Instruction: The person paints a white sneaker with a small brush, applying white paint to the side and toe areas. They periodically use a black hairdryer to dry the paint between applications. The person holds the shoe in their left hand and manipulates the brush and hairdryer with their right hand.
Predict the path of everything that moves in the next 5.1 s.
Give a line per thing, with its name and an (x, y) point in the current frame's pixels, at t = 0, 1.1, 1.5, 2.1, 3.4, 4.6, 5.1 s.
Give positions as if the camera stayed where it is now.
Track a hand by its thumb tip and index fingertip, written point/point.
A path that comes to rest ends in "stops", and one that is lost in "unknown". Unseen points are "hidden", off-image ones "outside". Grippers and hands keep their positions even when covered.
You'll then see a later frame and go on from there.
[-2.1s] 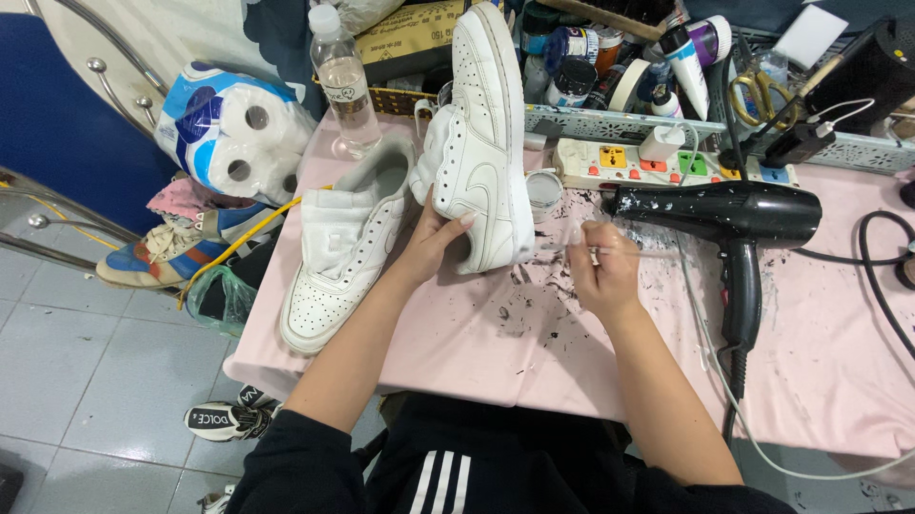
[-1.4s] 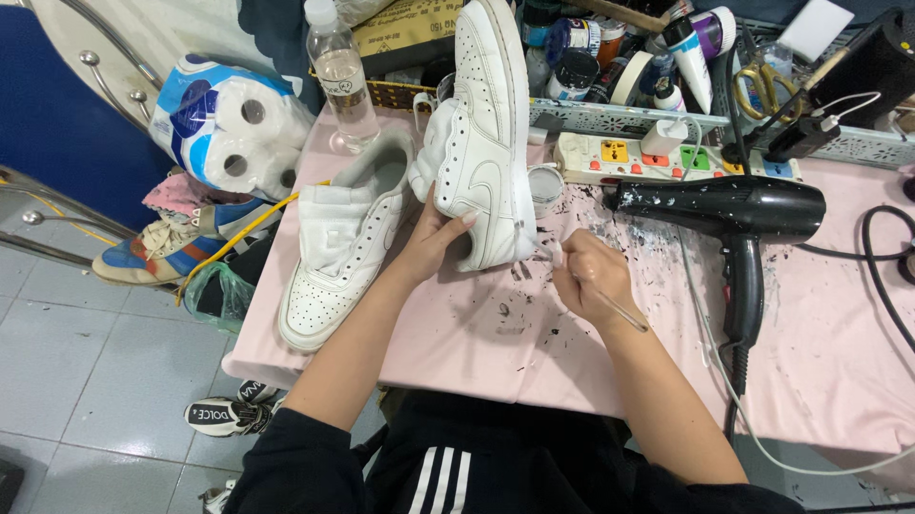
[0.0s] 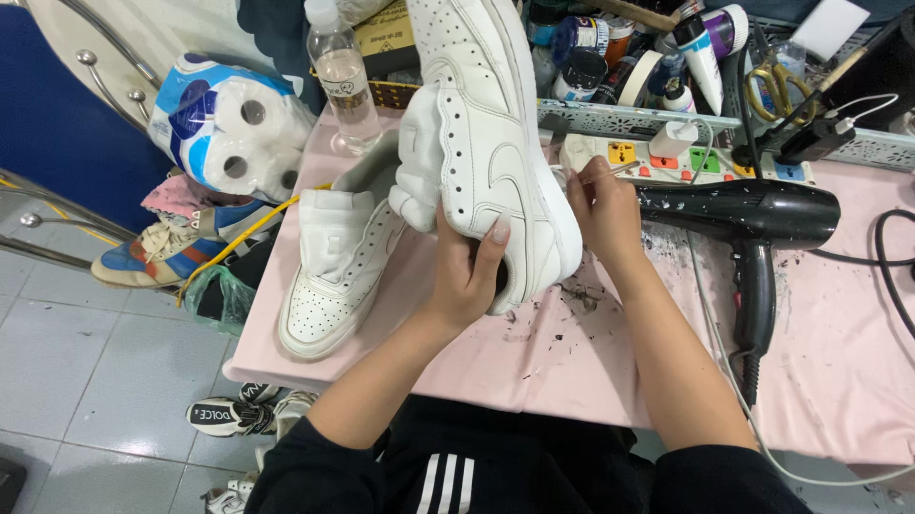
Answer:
white sneaker: (483, 140) (448, 130) (436, 127) (438, 122) (422, 120) (435, 118) (480, 115)
thin paintbrush: (600, 173) (680, 265) (687, 273) (679, 257) (660, 285) (671, 283) (690, 242)
left hand: (501, 227)/(473, 175) (480, 201)/(446, 161) (469, 194)/(435, 155) (471, 189)/(435, 152) (443, 169)/(403, 137) (444, 174)/(408, 138) (478, 197)/(460, 152)
right hand: (571, 174)/(586, 182) (655, 234)/(663, 244) (667, 241)/(676, 252) (649, 229)/(657, 239) (645, 254)/(651, 269) (646, 252)/(655, 271) (638, 219)/(651, 242)

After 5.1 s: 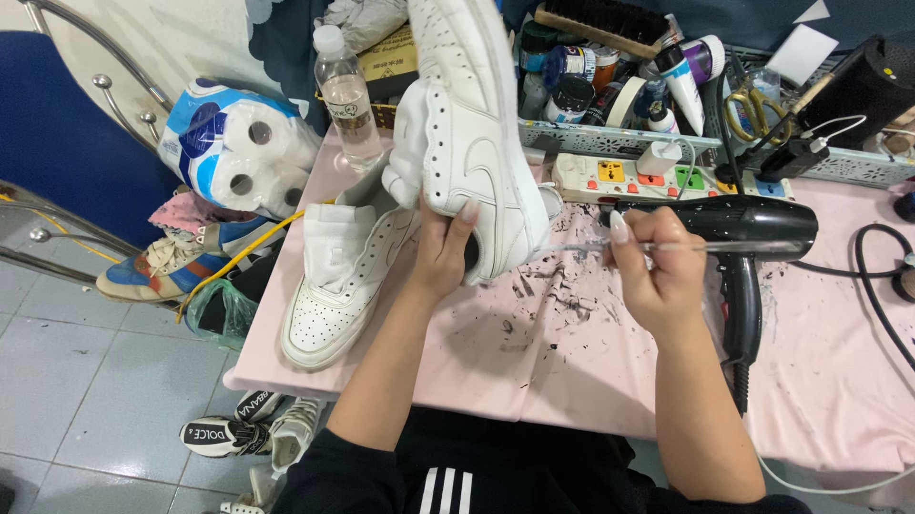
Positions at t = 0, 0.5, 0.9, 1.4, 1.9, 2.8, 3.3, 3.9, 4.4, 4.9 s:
white sneaker: (472, 134) (481, 133) (482, 135) (493, 136) (484, 142) (472, 151) (471, 156) (454, 145) (436, 135) (421, 121)
thin paintbrush: (665, 247) (643, 237) (637, 272) (643, 230) (651, 244) (662, 206) (646, 284) (634, 279) (681, 307) (635, 311)
left hand: (470, 209)/(453, 168) (474, 215)/(464, 173) (476, 215)/(465, 172) (484, 220)/(471, 175) (473, 220)/(463, 180) (447, 210)/(441, 171) (441, 212)/(434, 172) (450, 214)/(423, 169) (435, 200)/(406, 159) (411, 181)/(386, 147)
right hand: (617, 226)/(630, 248) (593, 215)/(611, 234) (591, 221)/(607, 244) (594, 192)/(607, 211) (604, 216)/(620, 241) (613, 186)/(620, 210) (602, 237)/(617, 262) (597, 239)/(607, 254) (651, 271)/(657, 279) (609, 273)/(617, 289)

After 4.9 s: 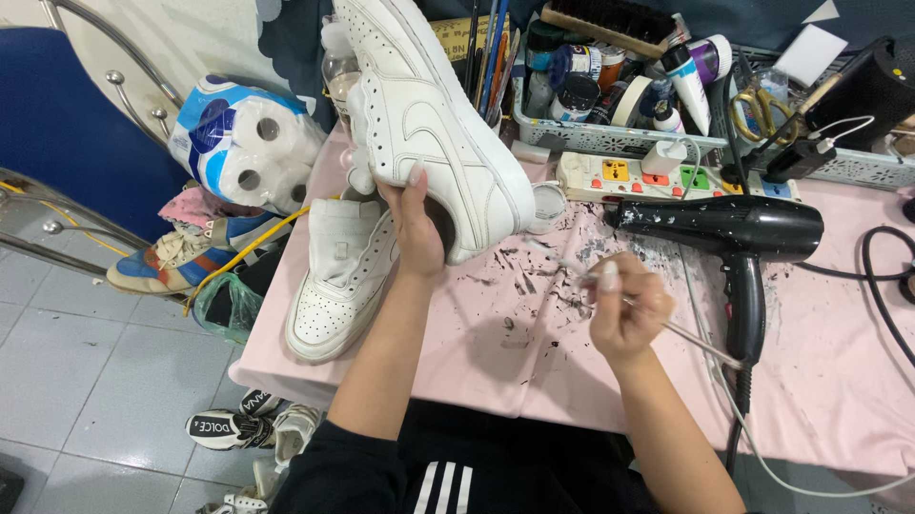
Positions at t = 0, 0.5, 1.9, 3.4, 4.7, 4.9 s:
white sneaker: (426, 117) (419, 124) (480, 139) (488, 183) (495, 206) (495, 207)
thin paintbrush: (636, 307) (619, 298) (652, 228) (621, 154) (685, 159) (678, 171)
left hand: (415, 176)/(392, 143) (402, 168)/(382, 135) (438, 210)/(429, 151) (457, 229)/(444, 183) (448, 246)/(453, 194) (447, 246)/(454, 193)
right hand: (611, 269)/(618, 285) (602, 264)/(607, 277) (595, 200)/(610, 221) (596, 158)/(604, 168) (660, 135)/(670, 160) (644, 143)/(654, 162)

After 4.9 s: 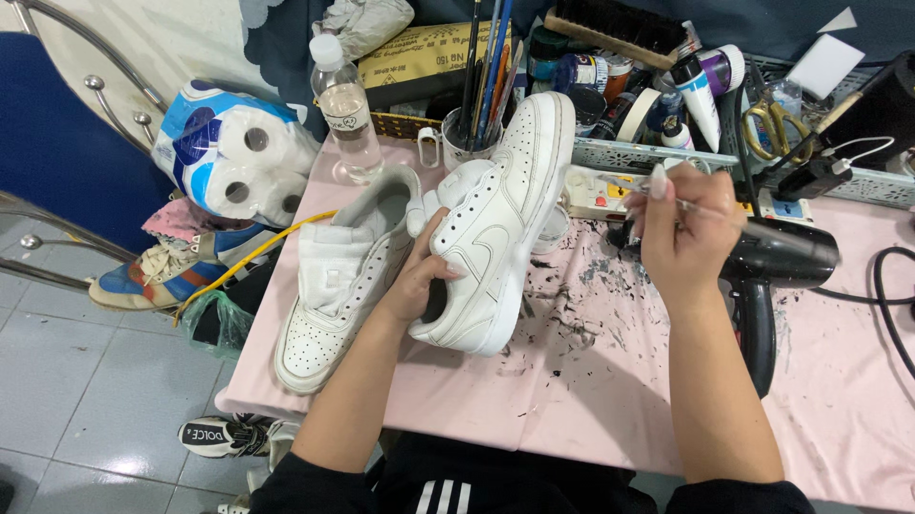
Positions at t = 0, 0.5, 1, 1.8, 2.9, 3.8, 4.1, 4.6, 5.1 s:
thin paintbrush: (693, 207) (648, 272) (638, 300) (631, 316) (658, 234) (708, 289) (635, 298) (640, 298) (650, 301)
right hand: (657, 176)/(667, 195) (608, 236)/(620, 261) (595, 243)/(612, 263) (584, 266)/(602, 289) (630, 200)/(641, 219) (668, 239)/(677, 245) (608, 258)/(620, 278) (610, 261)/(612, 274) (621, 269)/(627, 287)

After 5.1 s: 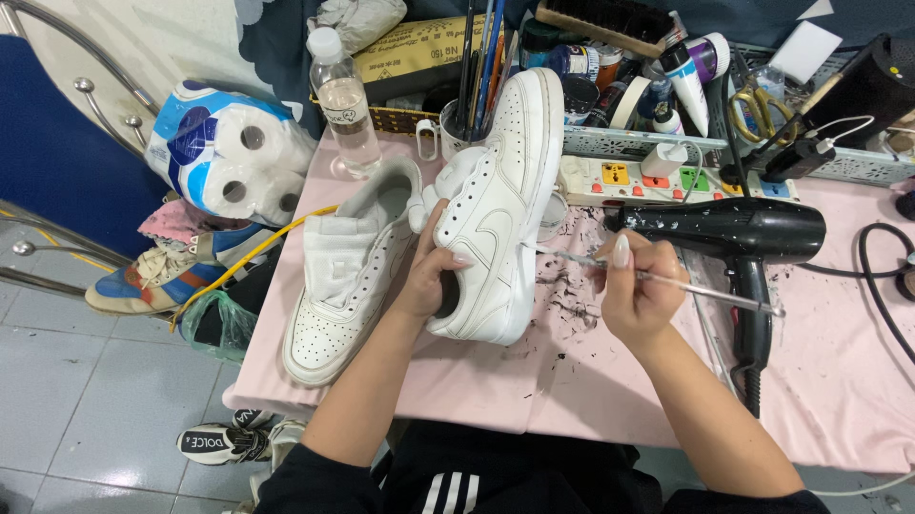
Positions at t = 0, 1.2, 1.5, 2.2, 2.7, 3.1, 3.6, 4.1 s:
white sneaker: (499, 211) (486, 236) (493, 248) stops
thin paintbrush: (652, 277) (693, 200) (596, 182) (745, 207) (718, 200) (703, 240) (720, 189) (722, 203)
left hand: (453, 263)/(452, 203) (442, 281)/(444, 222) (446, 296)/(451, 236) (455, 307)/(456, 245) (458, 309)/(457, 246) (456, 308)/(457, 248) (453, 306)/(456, 244) (448, 301)/(450, 239)
right hand: (623, 247)/(629, 265) (674, 174)/(673, 191) (570, 188)/(583, 193) (719, 171)/(715, 194) (676, 171)/(678, 200) (662, 193)/(666, 211) (680, 157)/(677, 179) (697, 174)/(700, 201)

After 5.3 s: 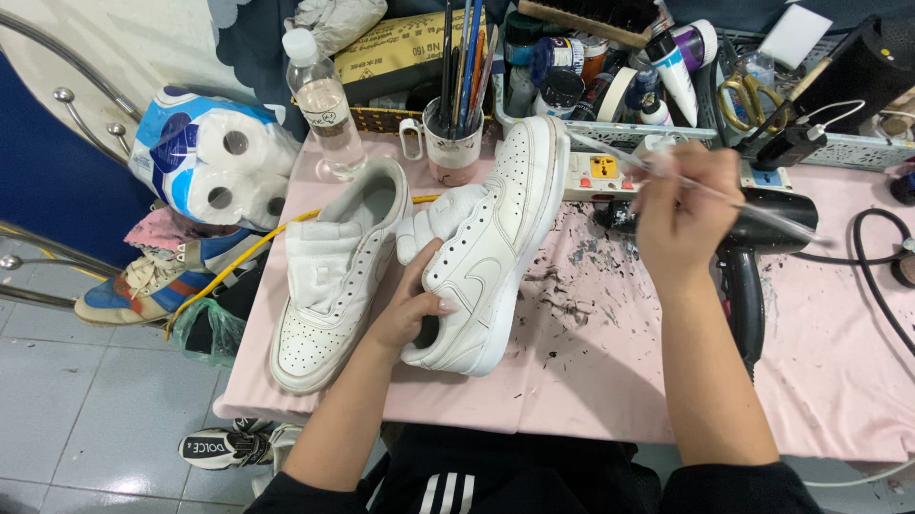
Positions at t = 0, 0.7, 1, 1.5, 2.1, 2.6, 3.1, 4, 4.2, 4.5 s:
white sneaker: (488, 247) (489, 249) (487, 249) (485, 249) (488, 246) (469, 265) stops
thin paintbrush: (698, 187) (671, 173) (681, 252) (685, 213) (745, 202) (680, 233) (649, 263) (669, 225) (644, 276) (695, 256)
right hand: (665, 151)/(672, 170) (636, 135)/(645, 163) (630, 206)/(641, 232) (634, 174)/(647, 200) (689, 157)/(689, 184) (651, 202)/(658, 218) (610, 232)/(619, 260) (632, 188)/(640, 205) (601, 226)/(618, 241) (657, 211)/(659, 225)

